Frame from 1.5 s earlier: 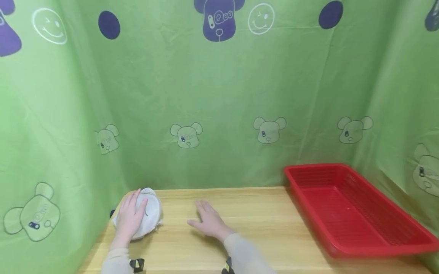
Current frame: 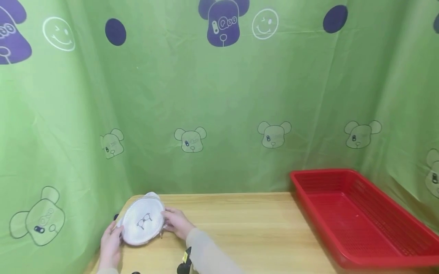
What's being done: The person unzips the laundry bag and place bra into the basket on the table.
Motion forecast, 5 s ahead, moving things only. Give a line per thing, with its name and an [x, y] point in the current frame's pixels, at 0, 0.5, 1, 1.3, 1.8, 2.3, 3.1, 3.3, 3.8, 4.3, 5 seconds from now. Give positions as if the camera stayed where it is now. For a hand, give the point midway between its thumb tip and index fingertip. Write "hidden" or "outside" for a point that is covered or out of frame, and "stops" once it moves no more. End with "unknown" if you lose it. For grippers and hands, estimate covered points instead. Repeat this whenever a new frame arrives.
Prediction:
round white mesh laundry bag: [143, 220] [147, 222] [163, 222] [176, 222] [194, 223] [215, 227] [231, 229] [231, 228] [231, 228] [231, 228] [229, 225]
left hand: [132, 220] [137, 220] [153, 216] [167, 215] [187, 216] [207, 220] [222, 219] [223, 219] [242, 246] [244, 250] [239, 241]
right hand: [173, 209] [177, 213] [194, 216] [205, 218] [223, 221] [246, 226] [264, 228] [268, 229] [263, 250] [256, 256] [253, 246]

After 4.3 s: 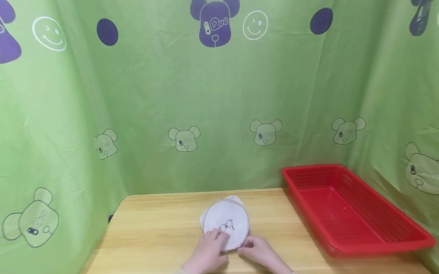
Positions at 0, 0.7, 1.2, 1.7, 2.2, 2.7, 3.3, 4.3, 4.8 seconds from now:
left hand: [238, 244] [234, 236] [226, 225] [218, 222] stops
right hand: [251, 249] [247, 240] [248, 235] [247, 237] [247, 245] [248, 243] [251, 239] [255, 234] [257, 233]

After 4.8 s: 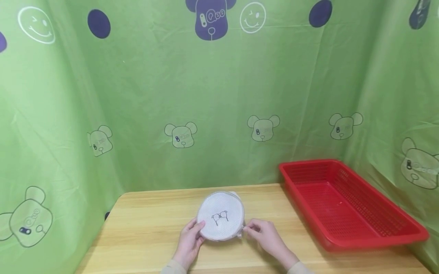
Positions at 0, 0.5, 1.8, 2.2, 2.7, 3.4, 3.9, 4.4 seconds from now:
right hand: [254, 228] [255, 228] [246, 238] [243, 243] [242, 243] [245, 238] [249, 235] [252, 231]

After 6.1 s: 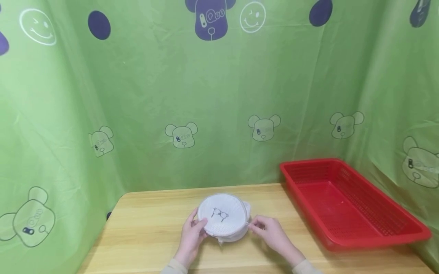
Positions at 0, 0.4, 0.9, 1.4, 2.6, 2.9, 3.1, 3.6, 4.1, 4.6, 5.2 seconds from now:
right hand: [259, 225] [254, 233] [247, 241] [245, 243] [247, 240] [248, 238] [249, 237] [251, 235] [252, 234] [254, 232] [257, 229]

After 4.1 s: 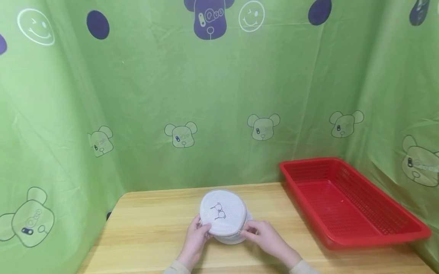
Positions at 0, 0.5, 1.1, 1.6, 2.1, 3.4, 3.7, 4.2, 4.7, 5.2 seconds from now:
right hand: [252, 233] [254, 231] [256, 228] [258, 224] [255, 231] [242, 241] [243, 240] [245, 238] [249, 236] [251, 234]

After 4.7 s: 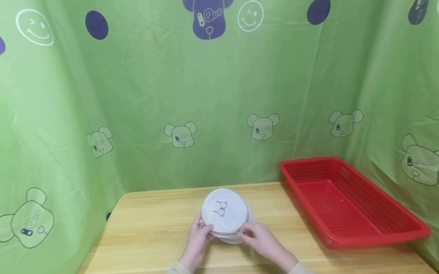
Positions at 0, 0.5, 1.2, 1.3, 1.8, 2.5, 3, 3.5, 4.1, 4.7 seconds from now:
right hand: [249, 235] [251, 234] [256, 230] [256, 229] [258, 227] [250, 233] [245, 234] [244, 237] [246, 235] [249, 233]

